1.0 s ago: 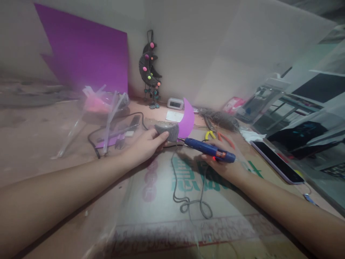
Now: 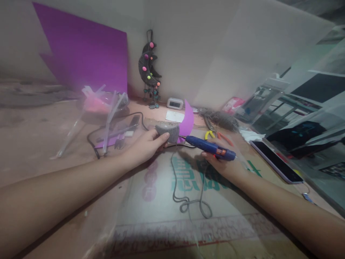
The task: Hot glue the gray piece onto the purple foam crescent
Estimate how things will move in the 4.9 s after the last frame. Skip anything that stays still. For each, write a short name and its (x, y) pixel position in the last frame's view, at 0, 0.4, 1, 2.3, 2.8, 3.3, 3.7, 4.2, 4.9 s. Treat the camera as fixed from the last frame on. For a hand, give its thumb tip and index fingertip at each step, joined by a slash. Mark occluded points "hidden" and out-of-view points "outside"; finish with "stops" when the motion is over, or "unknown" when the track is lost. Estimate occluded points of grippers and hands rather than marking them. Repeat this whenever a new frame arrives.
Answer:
purple foam crescent partly wrapped in gray cord: (181, 132) (181, 135) (182, 137) (184, 138) (177, 126) (182, 139) (182, 142) (188, 153) (182, 136)
blue hot glue gun: (211, 148) (212, 147) (213, 146) hidden (186, 110) stops
gray cord: (190, 201) (190, 201) (190, 201) (190, 201) (190, 201) (189, 200) (208, 148) (211, 151) (204, 135)
left hand: (169, 134)/(164, 145) (171, 137)/(165, 147) (172, 139)/(167, 148) (174, 138)/(167, 147) (167, 129)/(162, 136) (173, 138)/(167, 145) (172, 139)/(166, 146) (176, 147)/(169, 153) (171, 134)/(166, 141)

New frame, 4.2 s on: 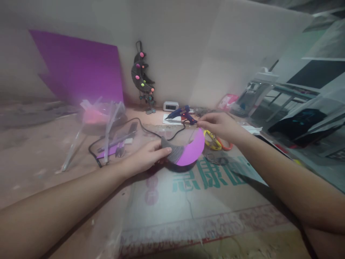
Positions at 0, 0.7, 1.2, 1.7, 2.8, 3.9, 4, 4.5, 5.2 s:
purple foam crescent partly wrapped in gray cord: (185, 153) (179, 138) (180, 137) (184, 138) (185, 139) (181, 134) (179, 135) (181, 149) (184, 143)
gray cord: (208, 149) (199, 134) hidden hidden hidden hidden hidden hidden hidden
left hand: (173, 149)/(167, 156) (168, 137)/(164, 144) (172, 148)/(169, 130) (175, 154)/(176, 137) (174, 152)/(175, 138) (169, 139)/(165, 143) (166, 136)/(162, 144) (170, 140)/(169, 139) (176, 153)/(175, 134)
right hand: (196, 122)/(198, 127) (185, 134)/(189, 145) (187, 136)/(187, 144) (181, 144)/(182, 156) (181, 146)/(182, 160) (184, 141)/(185, 149) (183, 146)/(182, 147) (183, 151)/(178, 135) (185, 138)/(183, 147)

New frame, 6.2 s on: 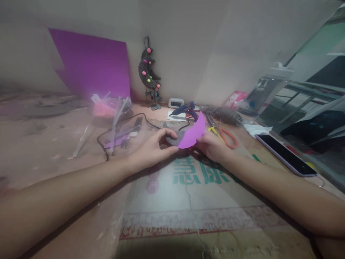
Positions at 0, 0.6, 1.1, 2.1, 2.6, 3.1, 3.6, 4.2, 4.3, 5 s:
purple foam crescent partly wrapped in gray cord: (186, 139) (188, 141) (188, 142) (184, 134) (184, 133) (182, 132) (181, 136) (179, 137) (179, 137) (186, 128)
gray cord: hidden hidden hidden hidden hidden hidden hidden (174, 142) (174, 143) (177, 130)
left hand: (178, 149)/(175, 140) (180, 151)/(178, 146) (179, 151)/(176, 147) (175, 145)/(172, 141) (173, 138)/(171, 120) (175, 142)/(174, 145) (172, 137)/(174, 132) (171, 134)/(171, 141) (171, 134)/(171, 141) (174, 138)/(173, 138)
right hand: (194, 140)/(190, 140) (194, 139)/(187, 136) (192, 140)/(183, 133) (184, 140)/(188, 150) (185, 139)/(188, 149) (186, 136)/(188, 145) (182, 144)/(183, 149) (182, 144)/(181, 148) (182, 144)/(181, 149) (186, 136)/(184, 136)

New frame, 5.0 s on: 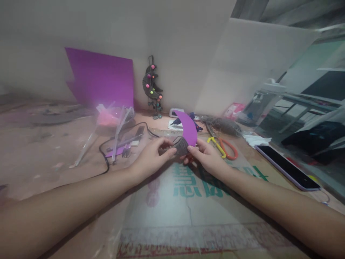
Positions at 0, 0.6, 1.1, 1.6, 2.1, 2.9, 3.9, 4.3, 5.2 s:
purple foam crescent partly wrapped in gray cord: (187, 139) (181, 136) (183, 138) (185, 141) (183, 140) (182, 145) (182, 144) (179, 140) (179, 140)
gray cord: (177, 140) (171, 137) (173, 137) hidden hidden hidden hidden hidden hidden
left hand: (175, 149)/(173, 149) (171, 146)/(171, 151) (172, 146)/(171, 151) (173, 150)/(171, 154) (175, 150)/(173, 155) (176, 153)/(176, 157) (177, 155)/(179, 158) (176, 150)/(174, 156) (176, 149)/(175, 155)
right hand: (186, 147)/(184, 146) (194, 138)/(190, 142) (191, 146)/(194, 144) (186, 147)/(187, 153) (185, 148)/(188, 154) (183, 155)/(184, 158) (186, 149)/(186, 157) (190, 143)/(186, 145) (187, 147)/(187, 153)

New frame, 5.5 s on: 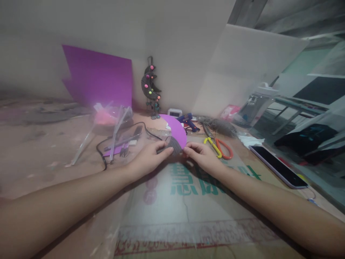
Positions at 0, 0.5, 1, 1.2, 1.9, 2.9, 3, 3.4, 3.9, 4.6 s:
purple foam crescent partly wrapped in gray cord: (177, 140) (178, 141) (184, 139) (185, 141) (180, 152) (180, 158) (182, 157) (186, 152) (189, 148) (187, 151)
left hand: (173, 148)/(172, 155) (174, 150)/(170, 157) (173, 149)/(173, 147) (172, 149)/(172, 148) (167, 143)/(168, 137) (168, 139)/(162, 154) (164, 136)/(164, 152) (168, 143)/(164, 155) (170, 146)/(169, 139) (168, 144)/(167, 140)
right hand: (183, 149)/(184, 156) (182, 148)/(184, 157) (185, 146)/(185, 146) (188, 142)/(187, 144) (188, 149)/(184, 148) (182, 153)/(188, 160) (183, 150)/(190, 159) (187, 143)/(192, 154) (191, 138)/(194, 149) (188, 141)/(192, 152)

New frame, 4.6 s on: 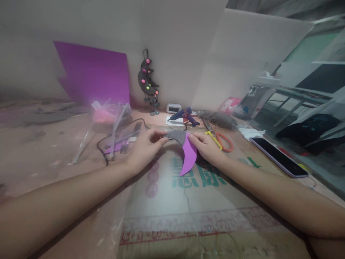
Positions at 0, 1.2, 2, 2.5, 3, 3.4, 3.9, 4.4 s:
purple foam crescent partly wrapped in gray cord: (187, 145) (184, 145) (185, 147) (182, 149) (183, 151) (183, 151) (181, 150) (180, 148)
blue hot glue gun: (183, 114) (183, 114) (183, 114) (183, 114) (187, 108) (191, 103) (209, 128) (207, 155)
left hand: (167, 139)/(167, 135) (168, 139)/(166, 147) (168, 139)/(165, 148) (168, 138)/(165, 149) (169, 140)/(166, 149) (170, 141)/(168, 149) (167, 138)/(163, 148) (166, 138)/(163, 148)

